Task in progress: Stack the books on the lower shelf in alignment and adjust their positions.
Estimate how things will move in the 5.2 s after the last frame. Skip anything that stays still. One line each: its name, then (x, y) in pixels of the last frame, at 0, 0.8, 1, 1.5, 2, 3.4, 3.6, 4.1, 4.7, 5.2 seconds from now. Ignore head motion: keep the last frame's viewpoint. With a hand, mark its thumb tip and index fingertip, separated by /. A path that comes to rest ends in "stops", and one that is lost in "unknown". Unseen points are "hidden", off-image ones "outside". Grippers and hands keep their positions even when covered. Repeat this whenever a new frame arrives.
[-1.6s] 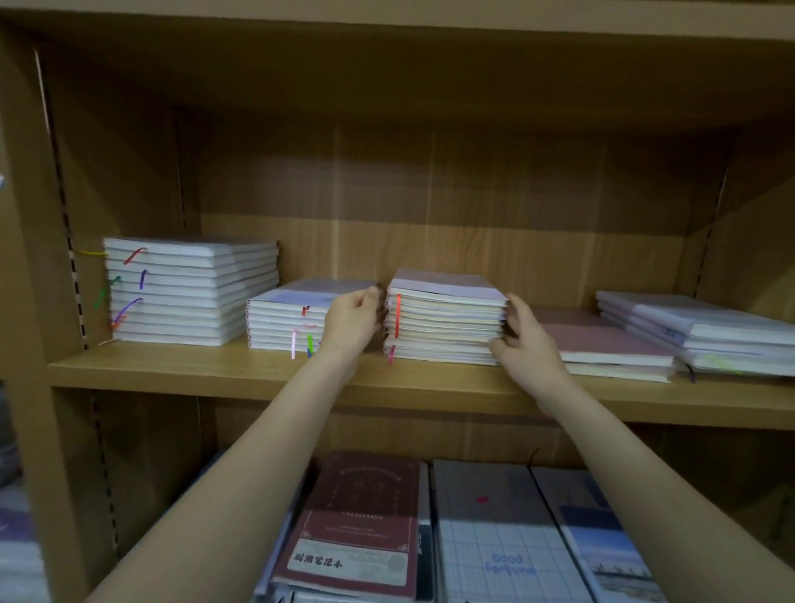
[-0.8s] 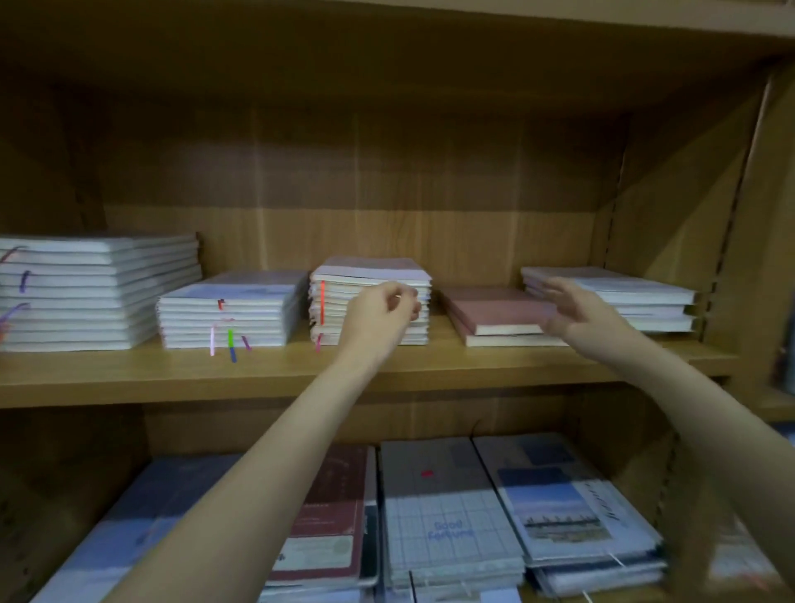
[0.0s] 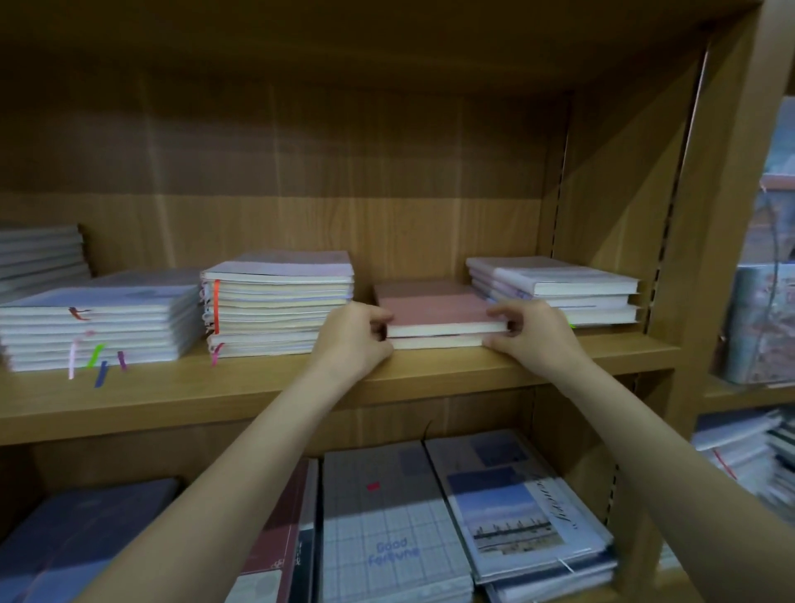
left hand: (386, 340)/(389, 308) (390, 330)/(388, 296) (416, 310)/(421, 269) (552, 317)/(514, 300) (537, 309)/(519, 299) (540, 332)/(525, 305) (549, 305)/(526, 298) (530, 298)/(514, 304) (535, 322)/(517, 320) (533, 279)/(514, 307)
right hand: (480, 334)/(485, 305) (487, 325)/(490, 298) (556, 311)/(565, 278) (604, 314)/(625, 278) (587, 299)/(610, 266) (626, 301)/(624, 274) (626, 304)/(626, 277) (612, 306)/(622, 277) (612, 297)/(614, 310) (627, 276)/(615, 306)

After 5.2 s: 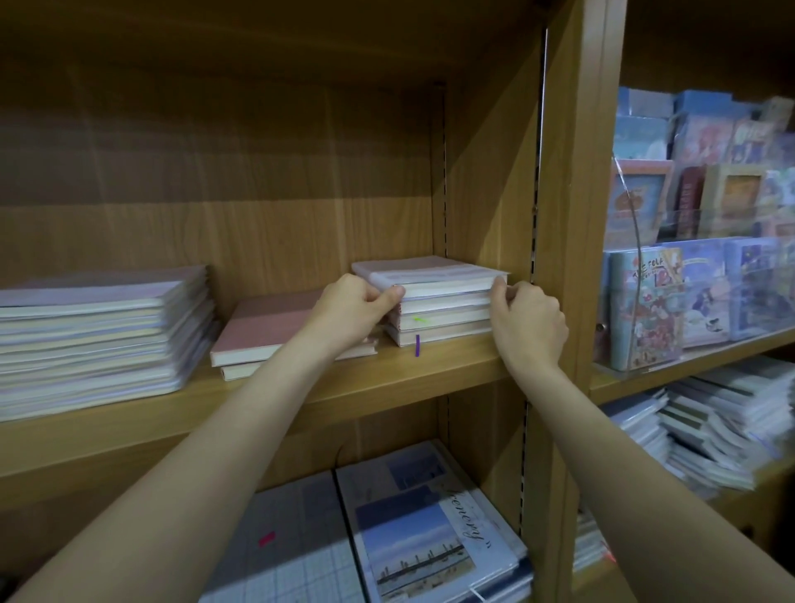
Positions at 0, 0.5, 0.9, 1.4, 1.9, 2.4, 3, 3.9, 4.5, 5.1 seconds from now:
pair of pink notebooks: (271, 329) (271, 329) (271, 329) (271, 329) (271, 329) (271, 329) (271, 329) (286, 332) (273, 335) (177, 387)
left hand: (402, 282)/(390, 315) (408, 301)/(397, 300) (405, 302)/(399, 308) (390, 336)/(395, 330) (391, 332)/(396, 333) (93, 448)/(83, 356) (1, 467)/(44, 384) (213, 377)/(224, 353) (200, 371)/(209, 340) outside
right hand: (502, 270)/(497, 304) (501, 271)/(501, 300) (504, 273)/(501, 302) (507, 276)/(504, 295) (492, 306)/(500, 277) (282, 409)/(279, 352) (224, 358)/(242, 320) (334, 336)/(350, 313) (331, 346)/(347, 307) outside

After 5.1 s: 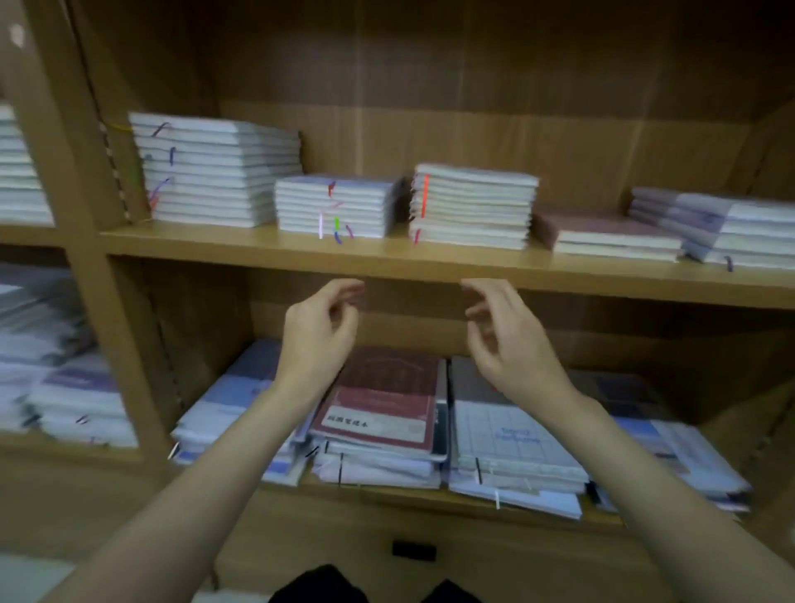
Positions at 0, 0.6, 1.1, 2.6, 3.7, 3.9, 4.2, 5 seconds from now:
stack of blue Ferris wheel notebooks: (238, 404) (262, 411) (256, 413) (258, 407) stops
left hand: (349, 300)/(364, 282) (192, 464)/(192, 431) (213, 480)/(186, 435) (237, 509)/(201, 464) (218, 478)/(200, 451) (231, 478)/(225, 452) (259, 471)/(240, 444) (224, 465)/(201, 445)
right hand: (465, 321)/(455, 280) (267, 448)/(283, 406) (254, 451)/(282, 402) (264, 480)/(274, 405) (273, 442)/(285, 407) (281, 460)/(295, 436) (285, 465)/(290, 443) (256, 461)/(291, 428)

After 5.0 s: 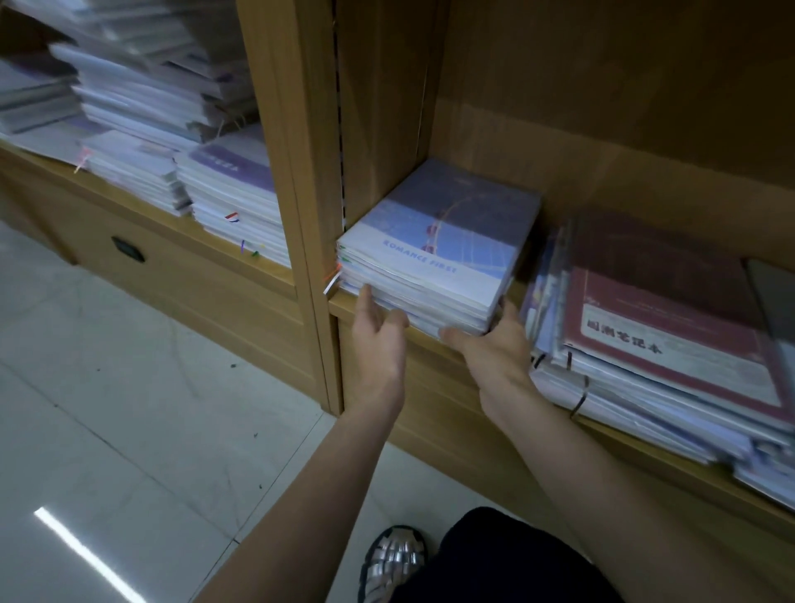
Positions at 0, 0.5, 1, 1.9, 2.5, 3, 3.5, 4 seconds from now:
stack of blue Ferris wheel notebooks: (437, 249) (436, 250) (438, 250) (429, 280) (437, 279) (437, 282) (438, 273) (436, 250)
left hand: (399, 318)/(369, 282) (383, 326)/(361, 291) (363, 304)/(350, 266) (327, 348)/(323, 312) (332, 325)/(344, 318) (340, 345)/(339, 311) (397, 379)/(370, 314) (386, 329)/(373, 302)
right hand: (438, 325)/(483, 294) (448, 340)/(502, 277) (471, 341)/(518, 272) (471, 380)/(507, 306) (480, 376)/(505, 320) (483, 392)/(521, 312) (481, 374)/(514, 299) (468, 340)/(503, 285)

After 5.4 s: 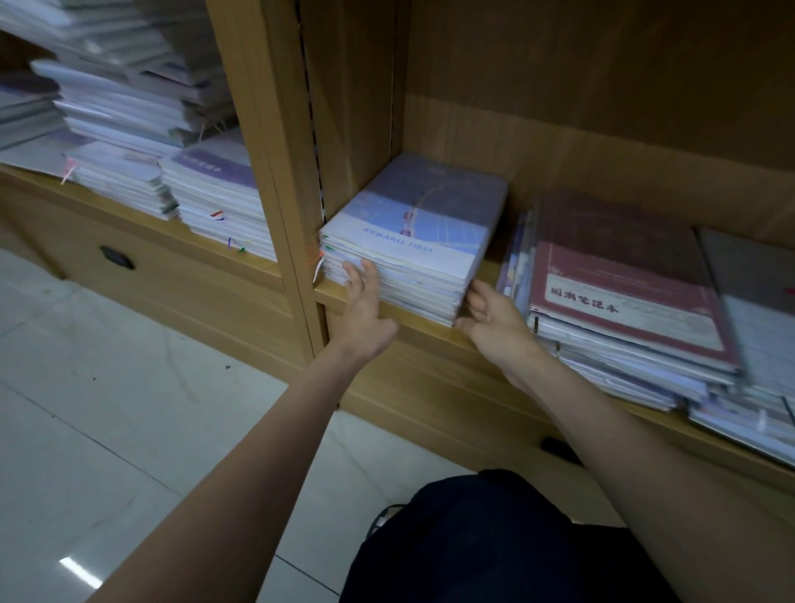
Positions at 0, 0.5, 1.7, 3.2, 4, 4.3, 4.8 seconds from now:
stack of notebooks with maroon cover: (621, 292) (621, 292) (621, 292) (621, 292) (615, 288) (600, 286) (584, 282)
left hand: (385, 322)/(367, 253) (389, 317)/(358, 254) (389, 312)/(353, 252) (404, 312)/(383, 251) (512, 356)/(552, 274) (491, 329)/(521, 258) (493, 354)/(512, 262)
right hand: (455, 324)/(458, 276) (449, 288)/(460, 283) (452, 315)/(472, 253) (518, 309)/(498, 274) (638, 377)/(661, 288) (613, 376)/(663, 296) (609, 381)/(653, 279)

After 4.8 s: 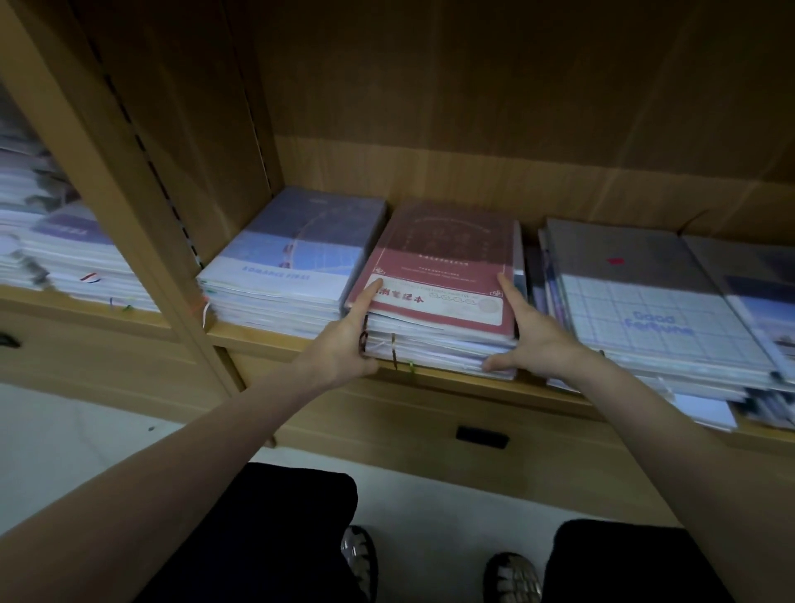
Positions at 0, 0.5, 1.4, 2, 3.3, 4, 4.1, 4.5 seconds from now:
left hand: (378, 362)/(379, 276) (373, 361)/(381, 285) (380, 327)/(355, 260) (374, 333)/(377, 274) (369, 325)/(373, 275) (369, 341)/(372, 282) (369, 341)/(374, 282) (374, 347)/(375, 279)
right hand: (477, 366)/(499, 270) (477, 390)/(492, 281) (486, 338)/(501, 266) (476, 343)/(496, 271) (478, 354)/(494, 260) (480, 358)/(507, 277) (482, 353)/(510, 277) (488, 387)/(514, 290)

